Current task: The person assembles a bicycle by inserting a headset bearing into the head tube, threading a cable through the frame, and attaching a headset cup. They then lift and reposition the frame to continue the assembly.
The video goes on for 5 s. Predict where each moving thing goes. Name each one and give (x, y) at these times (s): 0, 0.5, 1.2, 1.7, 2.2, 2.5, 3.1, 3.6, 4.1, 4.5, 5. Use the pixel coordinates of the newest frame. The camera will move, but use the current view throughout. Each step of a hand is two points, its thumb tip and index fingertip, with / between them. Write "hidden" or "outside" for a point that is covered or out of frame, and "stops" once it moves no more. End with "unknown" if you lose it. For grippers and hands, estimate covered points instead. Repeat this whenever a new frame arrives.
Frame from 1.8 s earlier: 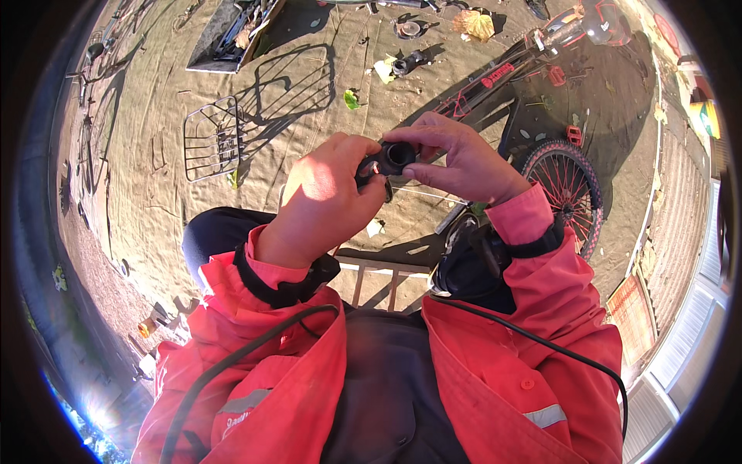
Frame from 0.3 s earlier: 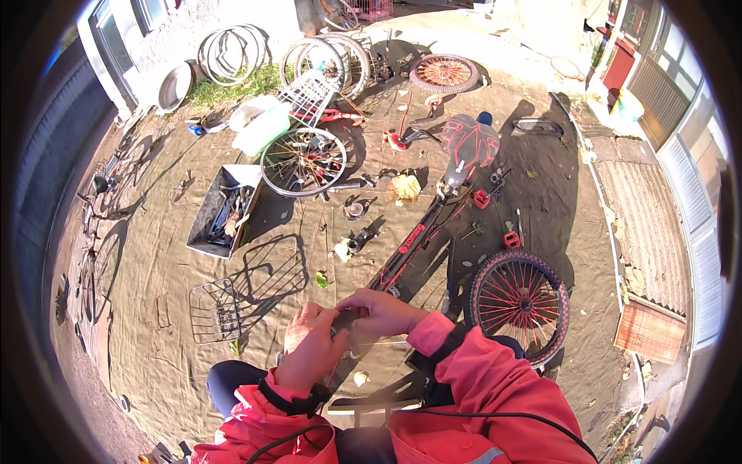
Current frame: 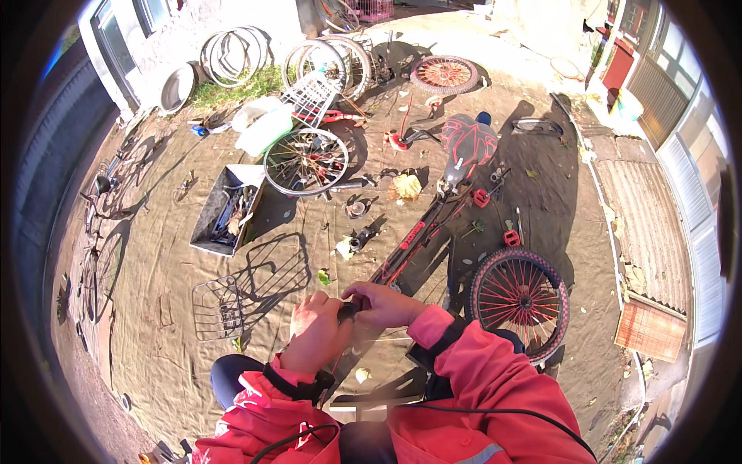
black and red bicycle frame with saddle: (413, 235) (412, 237) (414, 236) (405, 241) (373, 270) hidden hidden hidden hidden hidden (349, 291)
left hand: (348, 324)/(340, 309) (350, 319)/(340, 309) (342, 321)/(334, 310) (324, 341)/(322, 321) (307, 357)/(298, 339) unknown
right hand: (355, 317)/(342, 297) (358, 313)/(346, 286) (520, 233)/(520, 214) (479, 249)/(475, 236) (453, 246)/(452, 235) (448, 243)/(449, 233) (447, 237)/(446, 231) (448, 243)/(447, 240) (451, 254)/(454, 251) (451, 250)/(455, 248) (446, 239)/(450, 229)

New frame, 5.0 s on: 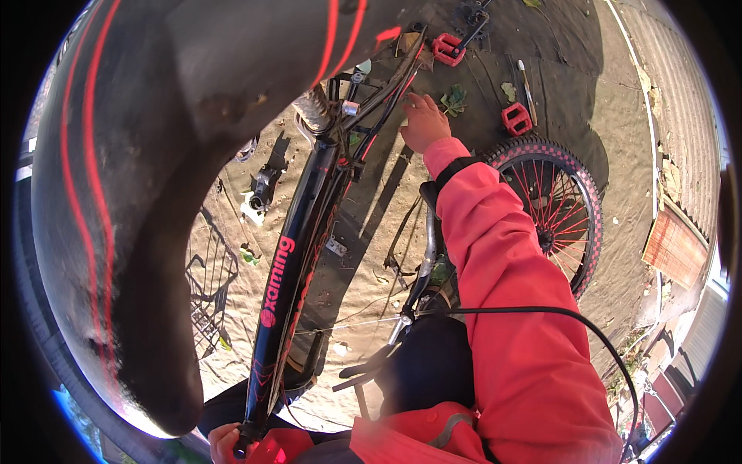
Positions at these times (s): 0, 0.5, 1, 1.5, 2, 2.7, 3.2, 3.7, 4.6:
black and red bicycle frame with saddle: (277, 280) (281, 282) (278, 284) (278, 285) (278, 285) (277, 285) (276, 280) (277, 274) (281, 258)
right hand: (403, 129)/(405, 107) (406, 145)/(406, 129) (400, 139)/(400, 126) (396, 134)/(397, 110) (401, 147)/(400, 125) (402, 150)/(402, 135) (409, 148)/(405, 143) (424, 147)/(421, 140) (411, 162)/(415, 155)

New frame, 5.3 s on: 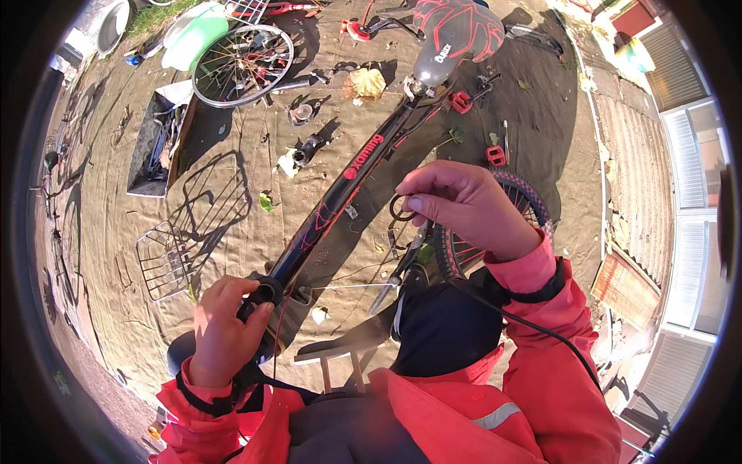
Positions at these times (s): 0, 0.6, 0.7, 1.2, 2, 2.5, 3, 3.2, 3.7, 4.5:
black and red bicycle frame with saddle: (364, 157) (334, 172) (331, 172) (337, 170) (354, 165) (356, 164) (356, 164) (356, 164) (350, 167) (330, 178)
dark headset bearing ring: (402, 208) (281, 274) (279, 278) (283, 279) stops
left hand: (264, 309)/(254, 291) (280, 301)/(269, 282) (281, 300)/(269, 281) (277, 300)/(266, 280) (272, 299)/(260, 277) (271, 301)/(260, 277) (266, 302)/(260, 277) (264, 305)/(260, 278) (266, 306)/(262, 277) (270, 304)/(265, 277)
right hand: (411, 200)/(399, 190) (286, 278)/(276, 258) (284, 282)/(275, 260) (288, 285)/(277, 266) (281, 293)/(272, 269) (282, 297)/(271, 273) (283, 298)/(268, 276) (283, 300)/(269, 275) stops

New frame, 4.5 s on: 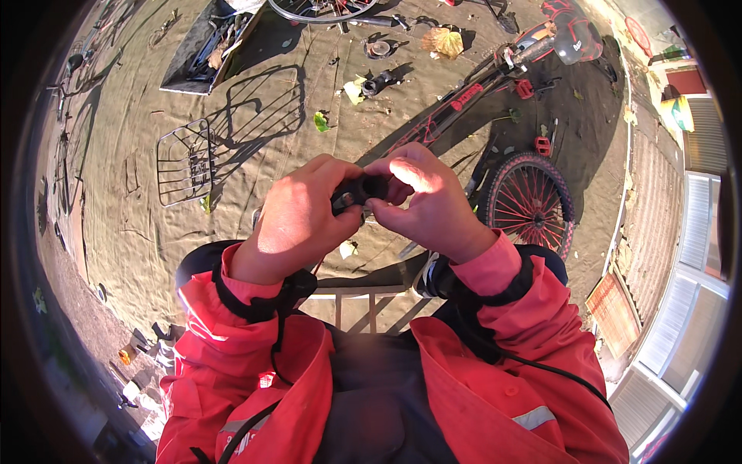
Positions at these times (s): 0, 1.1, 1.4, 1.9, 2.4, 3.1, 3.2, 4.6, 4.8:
left hand: (353, 207)/(356, 176) (354, 208)/(357, 174) (354, 208)/(358, 175) (357, 209)/(360, 175) (358, 209)/(360, 171) (361, 208)/(355, 172) (361, 208)/(355, 172) (346, 187)/(344, 171) (344, 186)/(344, 170)
right hand: (371, 207)/(370, 175) (376, 206)/(377, 170) (378, 207)/(376, 168) (380, 208)/(375, 172) (374, 212)/(378, 173) (378, 205)/(375, 173) (378, 206)/(376, 173) (380, 181)/(370, 172) (378, 179)/(368, 170)

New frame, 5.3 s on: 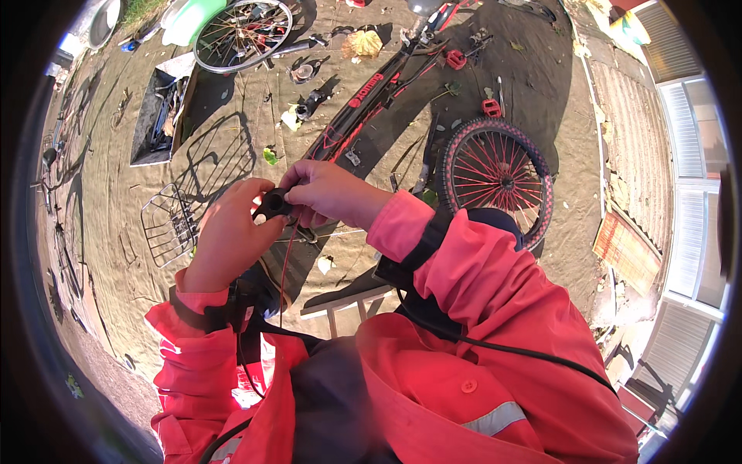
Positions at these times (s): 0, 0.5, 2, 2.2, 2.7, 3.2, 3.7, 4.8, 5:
black and red bicycle frame with saddle: (365, 90) (368, 90) (351, 96) (348, 96) (348, 94) (331, 89) (320, 86) (334, 114) (314, 153)
red-spoked wheel with knobby red-checked tire: (497, 182) (497, 182) (494, 193) (509, 196) (538, 198) (531, 186) stops
left hand: (276, 218)/(269, 188) (278, 216)/(267, 191) (247, 224)/(246, 195) (245, 226)/(242, 197) (246, 225)/(244, 199) (221, 214)/(220, 184) (204, 209)/(206, 179) (242, 234)/(235, 204) (229, 258)/(221, 227)
right hand: (286, 196)/(283, 192) (285, 194)/(282, 189) (487, 248)/(479, 245) (528, 262)/(518, 257) (574, 233)/(572, 238) (547, 169)/(548, 166) (510, 126)/(511, 123) (526, 70)/(523, 71) (504, 59)/(504, 63)

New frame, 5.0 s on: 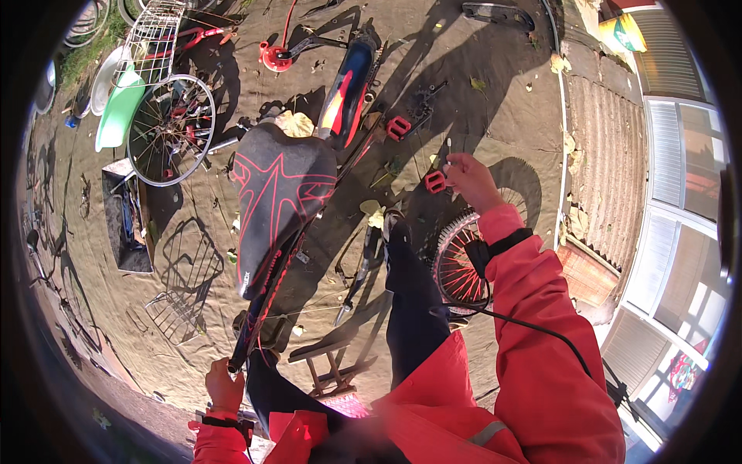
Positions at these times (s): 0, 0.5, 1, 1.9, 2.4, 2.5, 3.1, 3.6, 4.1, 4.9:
black and red bicycle frame with saddle: (269, 273) (265, 269) (273, 292) (270, 296) (267, 297) (267, 295) (288, 293) (288, 269) (292, 264) (285, 265)
small metal headset cup ring: hidden hidden hidden hidden (416, 90) (420, 93) (336, 330) (334, 385) (284, 296) (248, 219)
left hand: (239, 376)/(227, 359) (239, 395)/(224, 381) (235, 388)/(221, 373) (238, 392)/(223, 375) (236, 394)/(221, 376) (236, 394)/(221, 377) (245, 391)/(230, 375) (252, 376)/(237, 361) (261, 372)/(246, 356) (260, 371)/(244, 355)
right hand: (444, 168)/(446, 160) (398, 114)/(397, 109) (369, 122)/(365, 117) (367, 110)/(367, 110) (412, 88)/(408, 84) (416, 93)/(414, 89) (342, 343)/(335, 328) (336, 395)/(332, 378) (291, 308)/(269, 287) (266, 237)/(237, 208)

